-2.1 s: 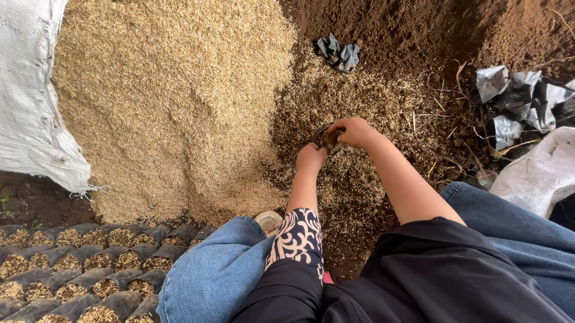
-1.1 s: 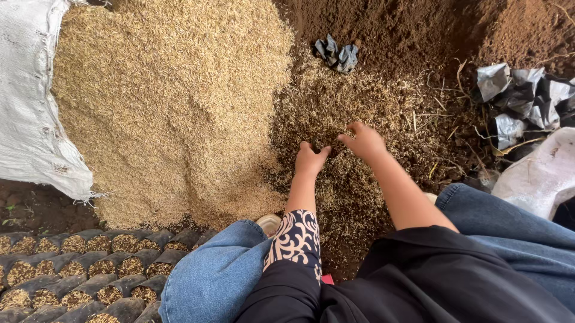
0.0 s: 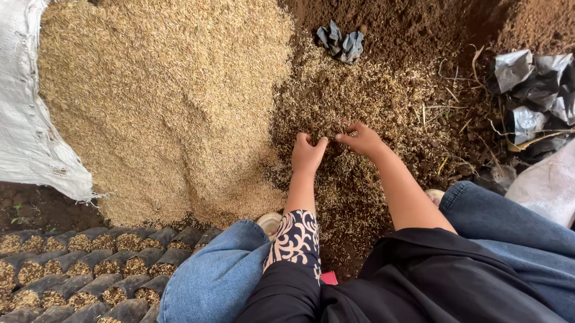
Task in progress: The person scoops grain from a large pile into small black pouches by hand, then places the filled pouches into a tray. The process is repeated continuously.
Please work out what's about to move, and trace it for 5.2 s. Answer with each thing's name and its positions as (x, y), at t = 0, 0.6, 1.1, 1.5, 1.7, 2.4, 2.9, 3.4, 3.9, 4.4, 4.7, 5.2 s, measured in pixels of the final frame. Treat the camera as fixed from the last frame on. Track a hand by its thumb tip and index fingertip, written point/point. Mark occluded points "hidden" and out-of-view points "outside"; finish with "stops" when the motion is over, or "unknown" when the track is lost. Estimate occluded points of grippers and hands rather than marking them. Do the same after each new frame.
left hand: (324, 142)/(313, 145) (327, 141)/(319, 149) (325, 141)/(322, 148) (324, 146)/(321, 153) (322, 146)/(320, 153) (326, 142)/(320, 156) (330, 149)/(329, 157) (326, 144)/(323, 150) (323, 132)/(314, 130) (326, 140)/(322, 153) (330, 136)/(317, 146) (323, 140)/(318, 150)
right hand: (338, 139)/(350, 133) (355, 171)/(348, 164) (353, 127)/(340, 119) (339, 154)/(326, 134) (343, 149)/(324, 131) (358, 150)/(354, 145) (343, 139)/(333, 128) (346, 143)/(329, 131) (331, 130)/(336, 122) (332, 142)/(349, 123) (337, 135)/(347, 125) (341, 135)/(349, 132)

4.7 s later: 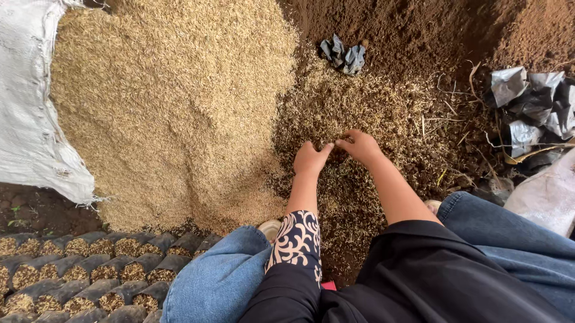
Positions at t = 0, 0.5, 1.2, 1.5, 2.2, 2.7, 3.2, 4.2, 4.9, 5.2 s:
small black plastic pouch: (334, 149) (334, 149) (246, 87) (151, 151) outside outside hidden hidden hidden hidden
left hand: (331, 145)/(317, 155) (324, 149)/(319, 159) (225, 106)/(222, 113) (133, 167)/(139, 168) outside outside outside (324, 162)/(316, 162) (335, 145)/(320, 145) (309, 140)/(290, 136)
right hand: (338, 144)/(347, 135) (342, 145)/(350, 142) (264, 78)/(272, 76) (156, 133)/(165, 124) outside (87, 311)/(93, 297) (73, 254)/(78, 242) (316, 196)/(299, 183) (346, 146)/(351, 137) (371, 129)/(377, 119)

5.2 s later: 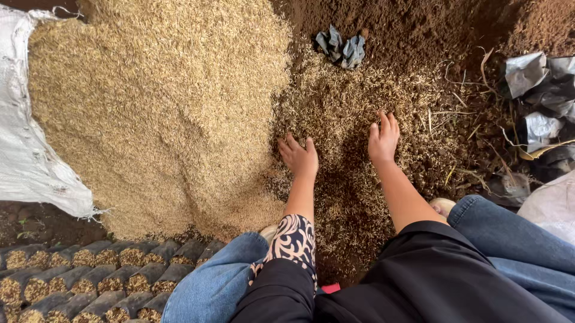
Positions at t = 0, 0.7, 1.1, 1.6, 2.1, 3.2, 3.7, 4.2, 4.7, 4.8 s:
left hand: (310, 137)/(290, 133) (323, 126)/(306, 114) (326, 139)/(312, 124) (298, 140)/(276, 135) (331, 129)/(325, 128) (313, 150)/(297, 162) (327, 135)/(345, 138) (317, 139)/(302, 144) (302, 151)/(294, 135) (298, 148)/(294, 142)
right hand: (375, 122)/(381, 111) (331, 114)/(326, 107) (313, 80)/(312, 62) (373, 118)/(369, 112) (350, 129)/(347, 130) (367, 145)/(380, 140) (358, 131)/(350, 135) (349, 134)/(359, 129) (317, 138)/(302, 124) (311, 145)/(300, 133)

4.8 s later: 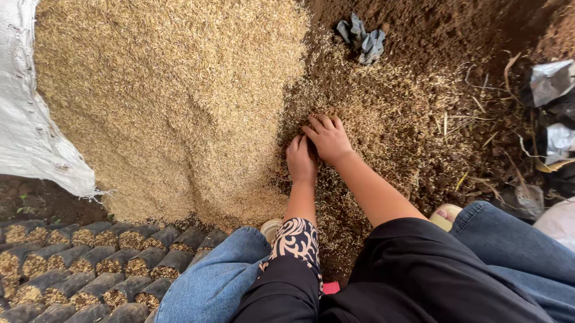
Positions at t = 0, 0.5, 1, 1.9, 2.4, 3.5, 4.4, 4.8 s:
left hand: (305, 142)/(301, 136) (311, 133)/(311, 130) (345, 133)/(332, 119) (322, 127)/(303, 122) (319, 112)/(301, 111) (328, 143)/(304, 136) (351, 137)/(344, 121) (356, 135)/(349, 120)
right hand: (318, 140)/(308, 127) (373, 109)/(362, 96) (369, 127)/(366, 122) (361, 125)/(371, 112) (365, 103)/(369, 95) (351, 136)/(366, 119) (362, 97)/(365, 84) (370, 73)/(365, 48)

